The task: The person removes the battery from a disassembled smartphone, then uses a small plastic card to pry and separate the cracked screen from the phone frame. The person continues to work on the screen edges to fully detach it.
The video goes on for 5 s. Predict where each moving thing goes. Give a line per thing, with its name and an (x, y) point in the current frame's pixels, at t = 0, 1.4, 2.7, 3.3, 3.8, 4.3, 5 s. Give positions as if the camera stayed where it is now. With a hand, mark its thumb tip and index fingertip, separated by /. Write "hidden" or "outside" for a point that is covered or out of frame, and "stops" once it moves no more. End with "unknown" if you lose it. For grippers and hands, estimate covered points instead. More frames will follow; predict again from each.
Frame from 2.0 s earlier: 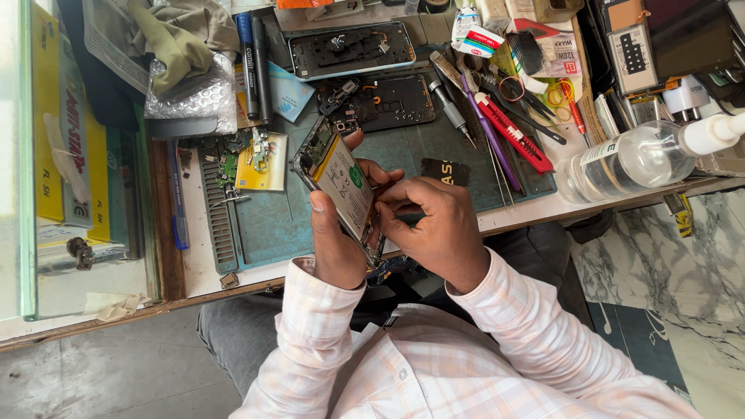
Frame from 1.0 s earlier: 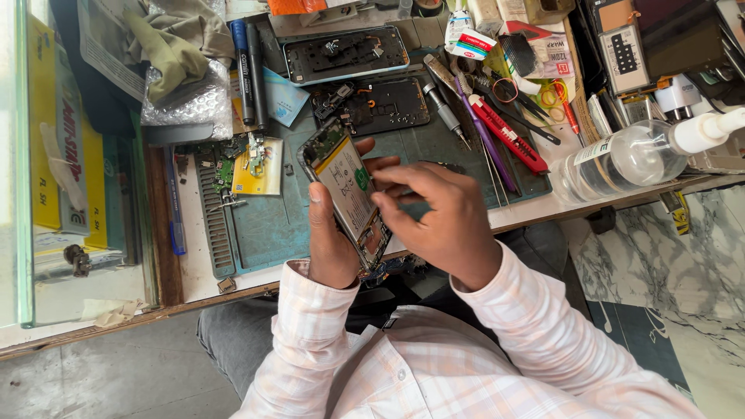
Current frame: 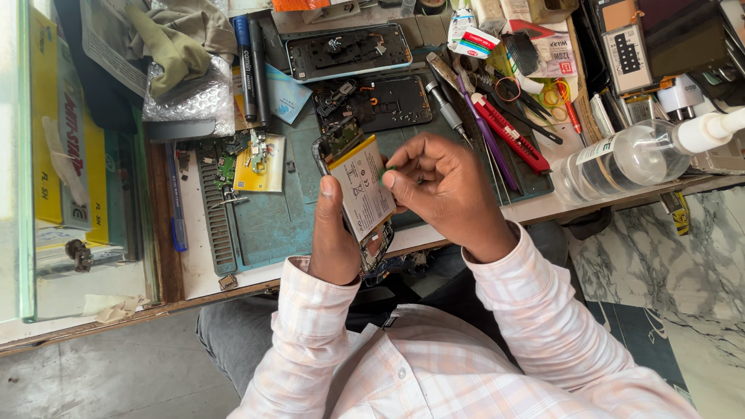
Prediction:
smartphone with cracked screen: (360, 212) (317, 195) (341, 194) (359, 192) (356, 201) (355, 210) (357, 211)
white and yellow phone battery: (363, 189) (326, 94) (328, 113) stops
left hand: (318, 183)/(376, 163) (277, 218)/(330, 147) (328, 203)/(336, 150) (276, 189)/(360, 132) (274, 179)/(364, 133) (279, 181)/(368, 140) (281, 184)/(366, 141)
right hand: (388, 181)/(393, 170) (347, 107)/(343, 99) (377, 269)/(393, 226) (424, 232)/(415, 226) (452, 188)/(455, 154) (449, 185)/(452, 162) (432, 170)/(445, 147)

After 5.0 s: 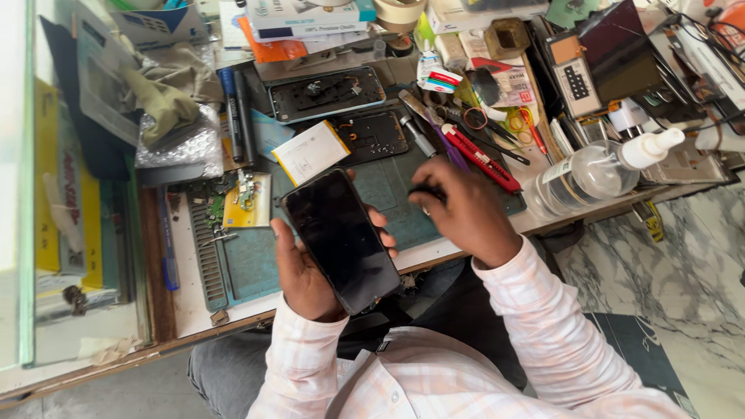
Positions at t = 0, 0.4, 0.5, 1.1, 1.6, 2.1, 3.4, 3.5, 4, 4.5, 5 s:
smartphone with cracked screen: (341, 242) (347, 247) (350, 248) (358, 251) (366, 256) (368, 256) (372, 259) (373, 260) stops
small black plastic card with gold letters: (426, 194) (431, 155) (427, 153) (413, 146) (414, 160) (412, 168) (421, 170) (423, 170) (422, 177) (419, 175) (430, 174)
left hand: (268, 222)/(346, 177) (285, 215)/(364, 183) (290, 214)/(367, 187) (305, 214)/(378, 200) (318, 216)/(385, 211) (324, 219)/(390, 219) (335, 218)/(396, 230) (336, 218)/(397, 231) (344, 219)/(401, 239) (345, 217)/(401, 237) (347, 218)/(403, 233)
right hand: (410, 198)/(420, 177) (415, 164)/(420, 119) (411, 171)/(426, 109) (403, 169)/(402, 156) (406, 182)/(405, 168) (401, 185)/(404, 176) (406, 186)/(403, 173) (407, 187)/(404, 175) (414, 192)/(407, 182) (414, 193)/(406, 185) (421, 196)/(413, 187)

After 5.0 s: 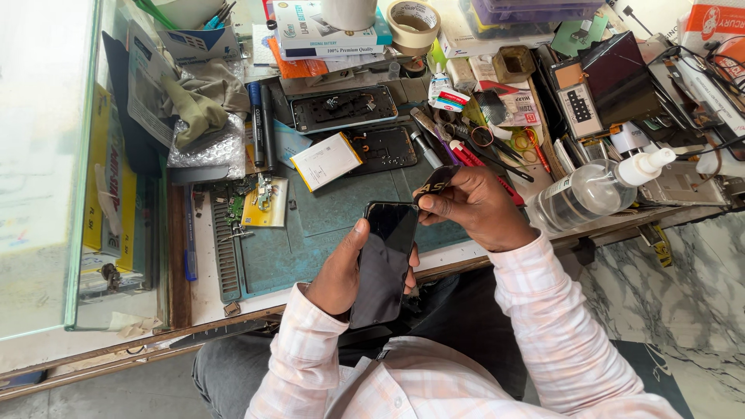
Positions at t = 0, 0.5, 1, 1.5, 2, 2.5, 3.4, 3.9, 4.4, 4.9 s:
small black plastic card with gold letters: (435, 183) (440, 189) (441, 192) (438, 187) (446, 188) (440, 192) (431, 198) (424, 195) (414, 195) (427, 198)
left hand: (359, 219)/(410, 236) (357, 219)/(411, 231) (356, 218)/(410, 230) (357, 217)/(407, 236) (364, 222)/(412, 250) (370, 228)/(413, 260) (371, 226)/(412, 258) (371, 224)/(412, 254) (362, 218)/(410, 250) (371, 212)/(415, 242)
right hand: (427, 203)/(420, 196) (428, 207)/(421, 198) (426, 209)/(420, 199) (425, 210)/(419, 198) (438, 205)/(429, 194) (429, 206)/(424, 203) (423, 217)/(416, 208) (431, 200)/(437, 196) (422, 203)/(430, 202) (430, 212)/(426, 209)

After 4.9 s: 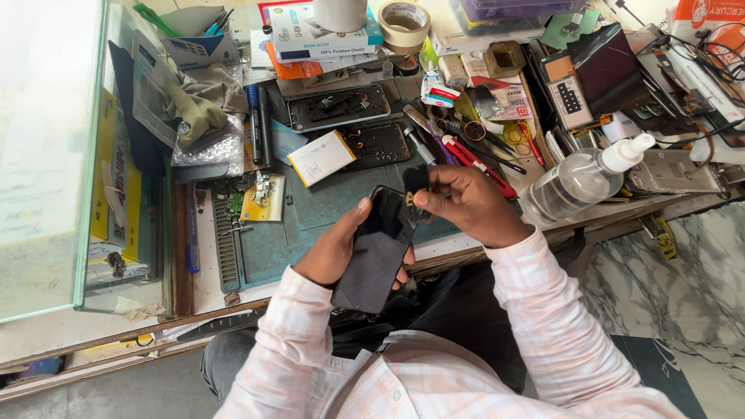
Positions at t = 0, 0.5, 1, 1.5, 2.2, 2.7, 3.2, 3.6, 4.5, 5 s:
smartphone with cracked screen: (375, 250) (377, 208) (368, 206) stops
small black plastic card with gold letters: (416, 187) (435, 187) (414, 198) (417, 201) (418, 200) (416, 199) (415, 198) stops
left hand: (361, 201)/(405, 230) (399, 237)/(368, 174) (368, 238)/(362, 165) (387, 235)/(369, 168) (385, 236)/(369, 172) stops

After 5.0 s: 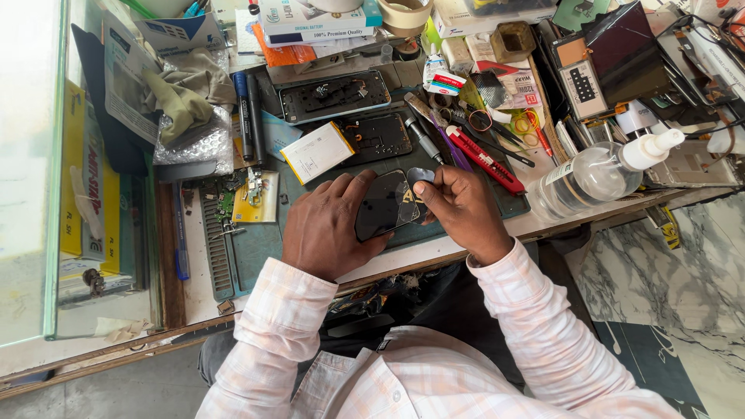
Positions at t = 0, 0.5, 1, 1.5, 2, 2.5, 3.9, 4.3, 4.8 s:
small black plastic card with gold letters: (416, 191) (415, 189) (416, 188) (416, 183) (421, 186) (426, 180) (425, 173) (425, 175) (425, 180)
right hand: (417, 185)/(423, 198) (417, 184)/(422, 196) (420, 180)/(430, 199) (421, 174)/(431, 195) (425, 181)/(427, 197) (429, 175)/(427, 194) (428, 170)/(426, 183) (426, 171)/(423, 180) (422, 183)/(423, 194)

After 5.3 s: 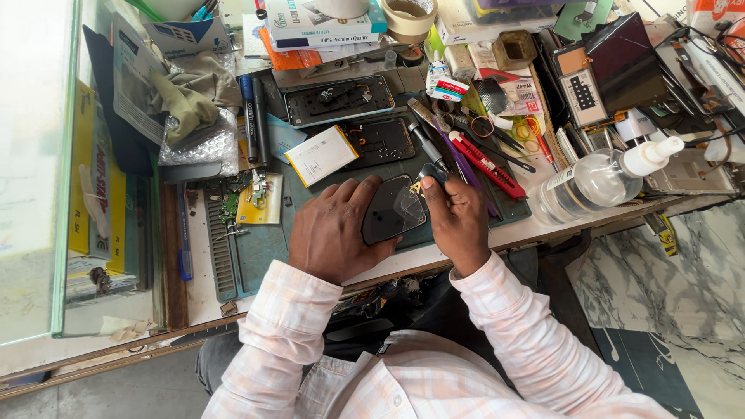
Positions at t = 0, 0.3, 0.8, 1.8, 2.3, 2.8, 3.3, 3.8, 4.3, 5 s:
smartphone with cracked screen: (376, 214) (376, 213) (378, 217) (380, 223) (379, 222) (378, 223) (378, 223) (374, 209) (366, 203) (332, 194)
small black plastic card with gold letters: (425, 182) (426, 182) (434, 192) (428, 184) (420, 188) (410, 190) (405, 194) (381, 167) (382, 159) (347, 174)
left hand: (391, 244)/(374, 180) (393, 242)/(376, 179) (392, 249)/(381, 183) (392, 253)/(384, 185) (391, 255)/(383, 186) (392, 252)/(382, 187) (391, 253)/(378, 190) (389, 232)/(356, 172) (385, 226)/(339, 169) (378, 212)/(313, 169)
right hand: (425, 181)/(435, 209) (427, 180)/(423, 197) (429, 186)/(435, 205) (427, 175)/(426, 194) (422, 176)/(426, 183) (405, 176)/(414, 183) (395, 178)/(411, 186) (408, 167)/(402, 159) (411, 181)/(417, 181) (378, 201)/(379, 182)

